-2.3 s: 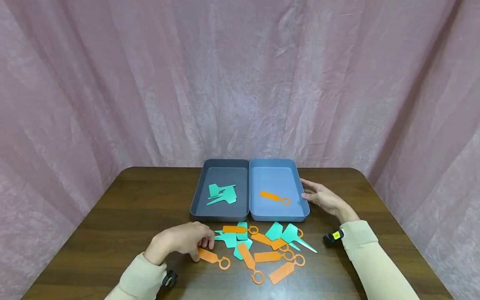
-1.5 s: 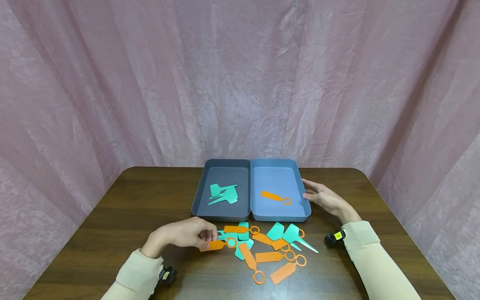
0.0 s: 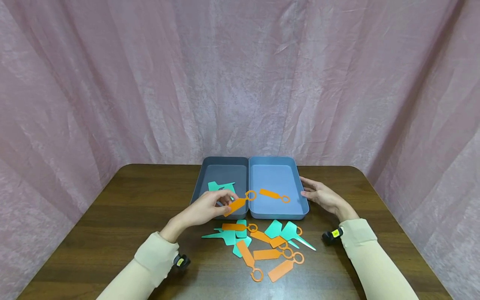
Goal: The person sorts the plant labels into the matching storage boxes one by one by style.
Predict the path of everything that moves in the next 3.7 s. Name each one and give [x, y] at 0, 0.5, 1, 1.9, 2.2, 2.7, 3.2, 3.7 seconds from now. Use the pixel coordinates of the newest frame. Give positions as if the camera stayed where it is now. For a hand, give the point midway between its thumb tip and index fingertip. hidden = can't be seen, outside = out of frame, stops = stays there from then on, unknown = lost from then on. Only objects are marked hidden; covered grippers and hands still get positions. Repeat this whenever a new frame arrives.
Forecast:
orange ring-top plant label: [239, 203] [246, 198] [251, 192] [266, 177] [269, 175] [273, 175] [274, 194] [274, 194]
left hand: [234, 204] [240, 199] [246, 192] [258, 178] [263, 175] [266, 175] [270, 169] [262, 174]

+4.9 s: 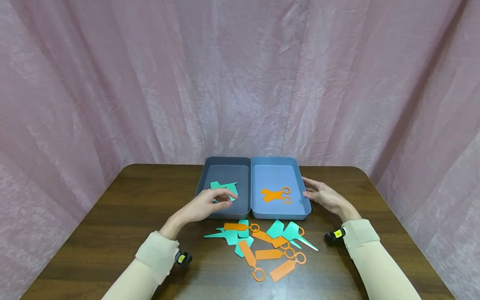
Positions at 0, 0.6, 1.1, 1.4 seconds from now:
left hand: [232, 201] [229, 212] [234, 226] [235, 230]

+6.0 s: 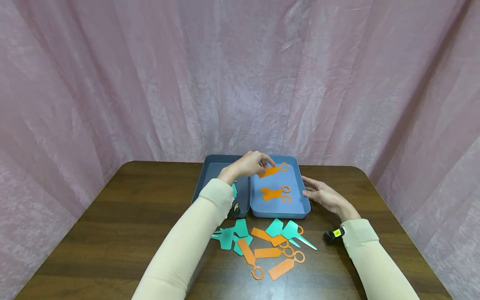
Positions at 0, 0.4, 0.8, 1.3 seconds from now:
orange ring-top plant label: [271, 171] [276, 173] [278, 175] [274, 190]

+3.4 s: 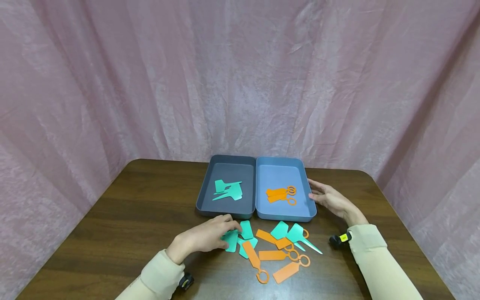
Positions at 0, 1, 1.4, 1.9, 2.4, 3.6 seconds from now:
mint green T-shaped plant label: [231, 240] [230, 228] [229, 222] [228, 210] [227, 192] [230, 165]
left hand: [233, 239] [232, 219] [230, 213] [227, 201] [226, 185] [231, 160]

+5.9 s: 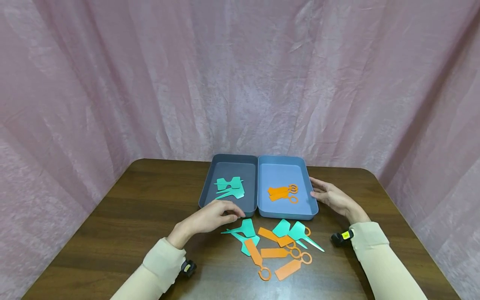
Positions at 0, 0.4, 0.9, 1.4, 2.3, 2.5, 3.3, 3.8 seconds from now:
mint green T-shaped plant label: [246, 228] [248, 228] [236, 233] [229, 238] [229, 234] [230, 233] [233, 219] [233, 213]
left hand: [239, 216] [243, 232] [234, 232] [231, 232] [231, 226] [232, 225] [234, 212] [232, 205]

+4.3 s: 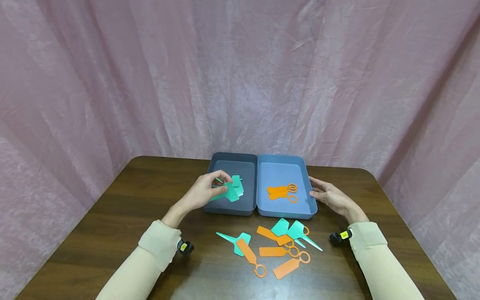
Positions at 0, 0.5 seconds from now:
mint green T-shaped plant label: [229, 193] [226, 176]
left hand: [228, 185] [226, 169]

